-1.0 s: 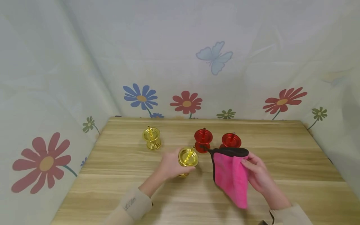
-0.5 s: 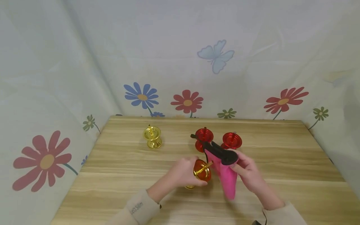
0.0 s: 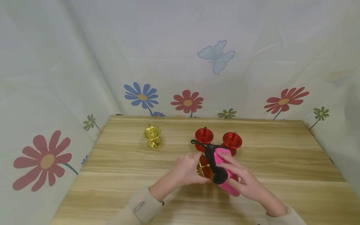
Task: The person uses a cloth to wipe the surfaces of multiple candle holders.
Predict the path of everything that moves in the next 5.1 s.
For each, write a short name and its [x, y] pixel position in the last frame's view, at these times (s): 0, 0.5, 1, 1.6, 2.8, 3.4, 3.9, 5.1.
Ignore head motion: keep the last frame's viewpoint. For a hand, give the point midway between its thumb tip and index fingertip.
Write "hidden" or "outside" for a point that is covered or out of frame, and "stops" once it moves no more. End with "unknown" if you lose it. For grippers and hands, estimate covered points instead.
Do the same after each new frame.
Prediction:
pink cloth with black trim: [222, 167] [223, 169] [222, 166] [224, 172] [233, 184] [232, 189] [233, 187] [232, 185]
right hand: [215, 171] [214, 173] [210, 173] [205, 172] [207, 170] [206, 170] [207, 167] [206, 167]

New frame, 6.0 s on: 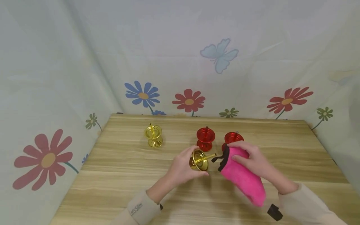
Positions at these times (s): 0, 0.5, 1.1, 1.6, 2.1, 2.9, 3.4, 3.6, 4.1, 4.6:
gold candle holder: [197, 161] [202, 163] [201, 162] [203, 167] [203, 167] [205, 174] [207, 165] [206, 165] [208, 163] [206, 170]
pink cloth with black trim: [241, 175] [232, 174] [226, 179] [228, 182] [230, 185] [233, 188] [232, 183] [233, 184] [233, 182] [236, 188]
left hand: [201, 160] [207, 160] [206, 159] [208, 164] [209, 164] [208, 161] stops
right hand: [224, 151] [221, 146] [213, 155] [210, 157] [211, 158] [212, 161] [215, 155] [214, 158] [216, 154] [215, 159]

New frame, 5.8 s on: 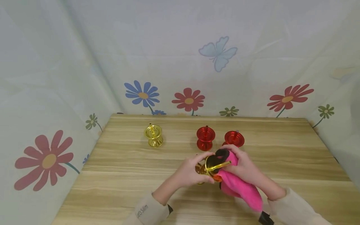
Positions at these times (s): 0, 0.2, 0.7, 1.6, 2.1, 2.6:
gold candle holder: [206, 170] [207, 171] [202, 155] [200, 150] [201, 151] [203, 156]
pink cloth with black trim: [237, 180] [239, 170] [227, 166] [212, 174] [213, 174] [215, 175]
left hand: [211, 165] [207, 163] [196, 146] [195, 144] [195, 143] [194, 139]
right hand: [217, 155] [222, 149] [225, 149] [210, 165] [211, 163] [212, 160]

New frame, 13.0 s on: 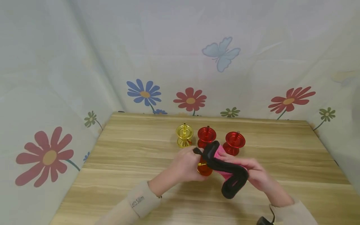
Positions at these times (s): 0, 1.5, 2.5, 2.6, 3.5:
pink cloth with black trim: hidden [226, 182] [231, 172] [234, 177] [234, 177]

